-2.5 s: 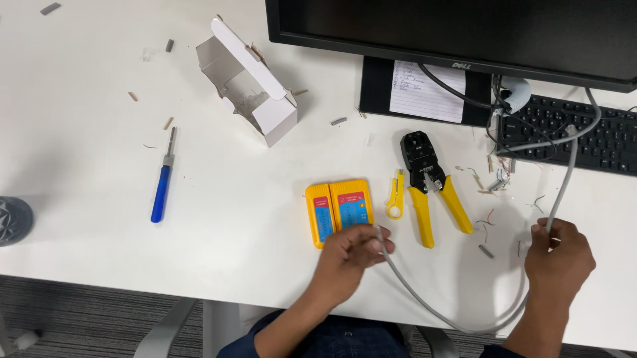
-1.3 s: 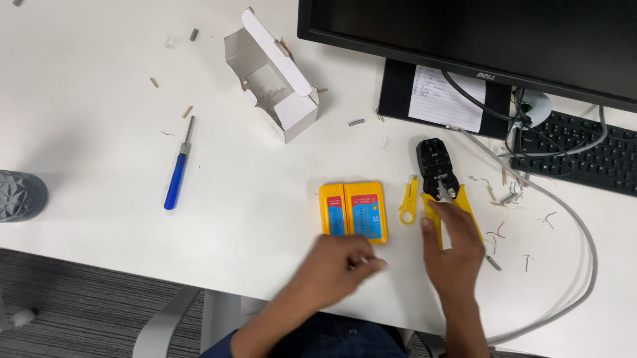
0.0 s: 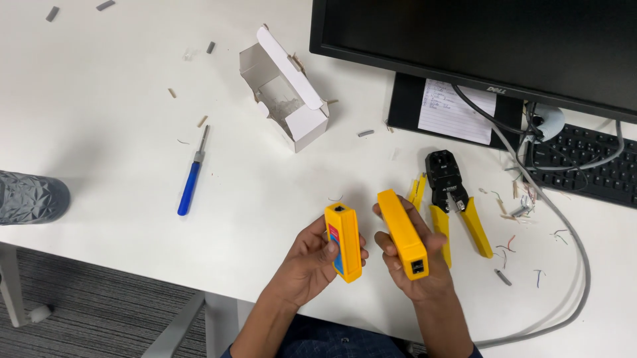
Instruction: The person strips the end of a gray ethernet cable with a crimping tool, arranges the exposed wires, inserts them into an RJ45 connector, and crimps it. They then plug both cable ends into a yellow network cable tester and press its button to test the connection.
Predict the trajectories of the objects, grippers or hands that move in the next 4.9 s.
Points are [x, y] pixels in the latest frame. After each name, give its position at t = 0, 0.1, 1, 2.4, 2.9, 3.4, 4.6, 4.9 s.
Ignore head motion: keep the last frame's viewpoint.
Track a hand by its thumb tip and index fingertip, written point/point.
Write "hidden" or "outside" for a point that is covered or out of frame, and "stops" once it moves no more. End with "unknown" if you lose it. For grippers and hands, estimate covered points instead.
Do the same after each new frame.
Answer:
large yellow cable tester main unit: [402, 234] [401, 231] [381, 203] [430, 227] [435, 230] [437, 229] [431, 226] [427, 227]
small yellow cable tester remote unit: [343, 242] [339, 240] [302, 242] [349, 250] [359, 251] stops
left hand: [337, 243]/[352, 219] [338, 248]/[346, 221] [316, 254]/[305, 222] [358, 259]/[356, 228] [367, 262]/[364, 231] stops
right hand: [440, 247]/[392, 200] [431, 223]/[393, 198] [378, 222]/[393, 178] [421, 242]/[452, 195] [427, 245]/[457, 201] [421, 246]/[460, 201] [404, 245]/[442, 199] [399, 245]/[431, 206]

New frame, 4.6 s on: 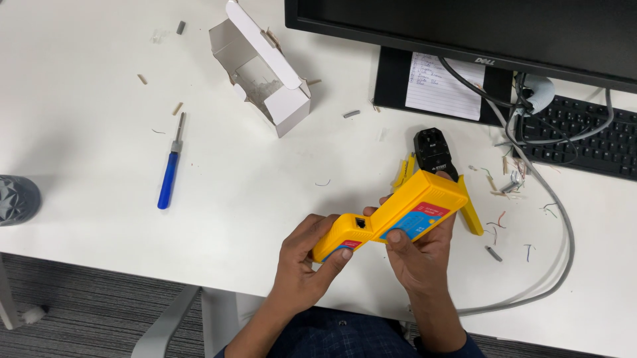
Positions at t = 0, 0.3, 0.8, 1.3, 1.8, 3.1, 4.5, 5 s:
large yellow cable tester main unit: [418, 208] [414, 208] [393, 215] [375, 222] [373, 218] [378, 218] [367, 193] [357, 177]
small yellow cable tester remote unit: [340, 238] [342, 236] [340, 230] [340, 213] [339, 222] [344, 221] [337, 205] [330, 195]
left hand: [351, 250]/[349, 219] [353, 248]/[349, 216] [351, 235]/[342, 205] [346, 212]/[344, 194] [338, 200]/[338, 183] [342, 200]/[348, 185] [328, 186]/[335, 179] [318, 176]/[335, 173]
right hand: [391, 229]/[429, 179] [387, 229]/[417, 187] [367, 234]/[389, 197] [354, 238]/[375, 199] [391, 212]/[380, 189] [394, 214]/[381, 184] unknown

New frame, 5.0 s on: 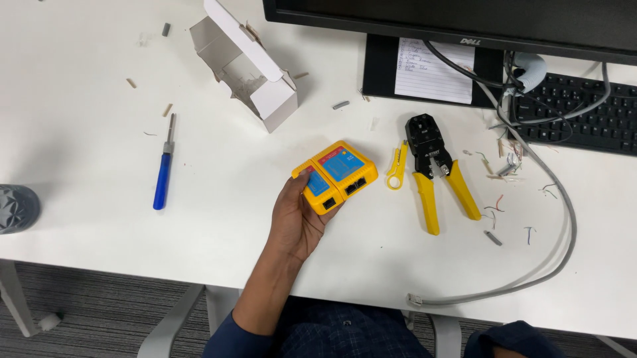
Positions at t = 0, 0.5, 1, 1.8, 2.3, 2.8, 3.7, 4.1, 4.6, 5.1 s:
gray ethernet cable: [574, 229] [574, 229] [572, 221] [483, 232] [480, 251] [490, 238] [488, 235] [491, 237] [497, 245] [472, 290]
large yellow cable tester main unit: [344, 167] [346, 166] [344, 164] [348, 165] [343, 165] [345, 168] [346, 169] [346, 172] [340, 176] [326, 174]
small yellow cable tester remote unit: [317, 187] [317, 186] [316, 185] [320, 185] [317, 189] [318, 194] [321, 197] [319, 203] [316, 204] [305, 203]
left hand: [304, 169]/[323, 164] [303, 169]/[325, 164] [302, 167]/[324, 164] [306, 169]/[329, 165] [304, 169]/[315, 168] [306, 175]/[312, 169] [313, 182]/[307, 167] [320, 192]/[301, 168] [316, 191]/[303, 174] [299, 188]/[294, 174]

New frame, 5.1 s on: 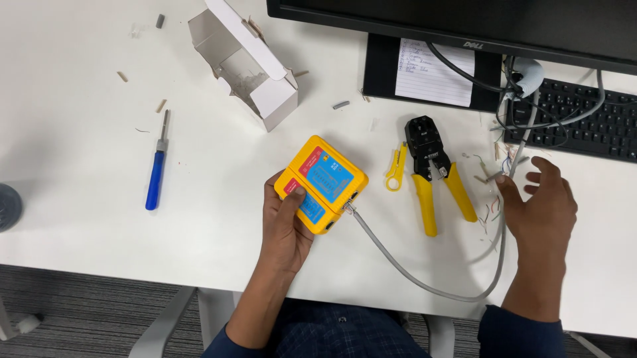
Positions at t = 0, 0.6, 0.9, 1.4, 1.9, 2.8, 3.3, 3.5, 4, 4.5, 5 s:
gray ethernet cable: [483, 296] [486, 337] [441, 332] [431, 340] [427, 330] [454, 323] [462, 317] [458, 314] [442, 300] [413, 336] [450, 330]
large yellow cable tester main unit: [327, 173] [329, 175] [332, 180] [338, 184] [345, 187] [356, 188] [329, 171] [323, 169] [319, 168] [330, 164] [348, 167]
small yellow cable tester remote unit: [306, 202] [304, 202] [302, 202] [308, 207] [313, 209] [329, 213] [311, 199] [308, 198] [303, 199] [315, 197] [330, 199]
left hand: [300, 187]/[295, 172] [300, 186]/[296, 172] [304, 188]/[293, 167] [319, 203]/[301, 171] [329, 217]/[293, 177] [347, 222]/[323, 186] [313, 189]/[296, 167] [305, 186]/[295, 173] [296, 187]/[288, 170] [304, 185]/[302, 165] [324, 186]/[318, 167]
right hand: [499, 181]/[536, 163] [513, 193]/[522, 194] [499, 230]/[503, 224] [423, 236]/[433, 218] [426, 210]/[433, 190] [403, 222]/[403, 199] [373, 233]/[378, 216] [369, 252]/[369, 242] [464, 245]/[461, 251] [435, 233]/[424, 234] [374, 224]/[363, 235]

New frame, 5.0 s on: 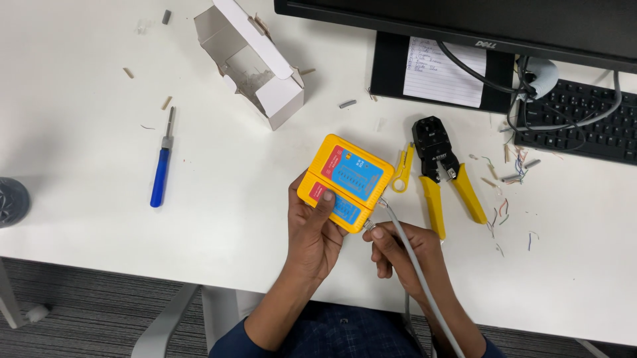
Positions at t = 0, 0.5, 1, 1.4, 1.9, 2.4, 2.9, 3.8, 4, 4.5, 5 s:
gray ethernet cable: [453, 340] [456, 344] [456, 345] [460, 346] [472, 348] [447, 348] [452, 349] [440, 347] [432, 347] [405, 346] [397, 346]
large yellow cable tester main unit: [352, 171] [357, 174] [352, 176] [351, 173] [348, 171] [349, 175] [348, 176] [347, 175] [346, 174] [341, 170] [340, 170]
small yellow cable tester remote unit: [333, 203] [333, 206] [330, 206] [330, 201] [328, 199] [328, 202] [328, 203] [327, 203] [325, 202] [321, 200] [320, 200]
left hand: [327, 191]/[321, 169] [338, 199]/[317, 166] [335, 198]/[314, 167] [326, 187]/[320, 170] [320, 184]/[320, 174] [318, 185]/[327, 181] [317, 184]/[327, 180] [317, 184]/[326, 181] [315, 183]/[321, 179] [315, 182]/[310, 175] [320, 185]/[308, 173]
right hand: [378, 230]/[366, 240] [375, 233]/[366, 244] [371, 233]/[363, 246] [368, 229]/[358, 244] [367, 227]/[353, 234] [383, 226]/[387, 211] [382, 227]/[375, 218] [369, 232]/[376, 222] [368, 230]/[377, 224] [360, 232]/[369, 225] [356, 229]/[367, 232]

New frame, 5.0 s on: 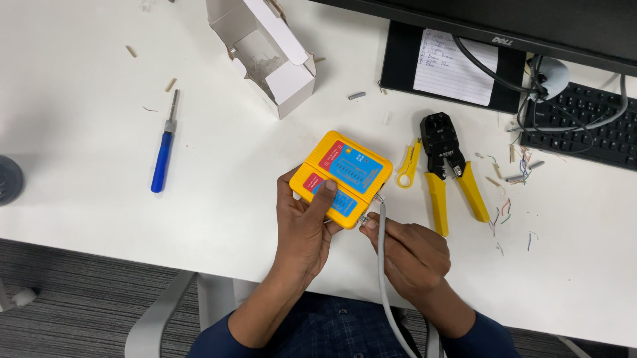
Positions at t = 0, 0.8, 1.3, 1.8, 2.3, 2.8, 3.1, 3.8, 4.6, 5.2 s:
gray ethernet cable: [405, 345] [414, 346] [440, 356] [490, 268] [524, 203] [556, 224] [580, 266] [541, 342] [608, 281] [601, 285]
large yellow cable tester main unit: [349, 166] [367, 167] [347, 159] [323, 150] [340, 159] [332, 158] [342, 159] [353, 170] [350, 211] [350, 210]
small yellow cable tester remote unit: [328, 196] [339, 196] [326, 188] [311, 183] [322, 194] [318, 191] [327, 194] [333, 201] [348, 245] [346, 244]
left hand: [330, 181]/[316, 168] [350, 188]/[328, 155] [329, 179]/[312, 152] [310, 172]/[292, 155] [321, 180]/[305, 159] [317, 179]/[302, 165] [327, 184]/[308, 162] [338, 194]/[314, 166] [345, 200]/[341, 190] [340, 196]/[342, 186]
right hand: [364, 226]/[376, 230] [362, 236]/[361, 232] [373, 244]/[368, 230] [408, 283]/[411, 261] [514, 201]/[525, 199] [439, 192]/[452, 194] [380, 218]/[377, 207] [369, 235]/[381, 209] [378, 232]/[371, 217] [380, 233]/[373, 216]

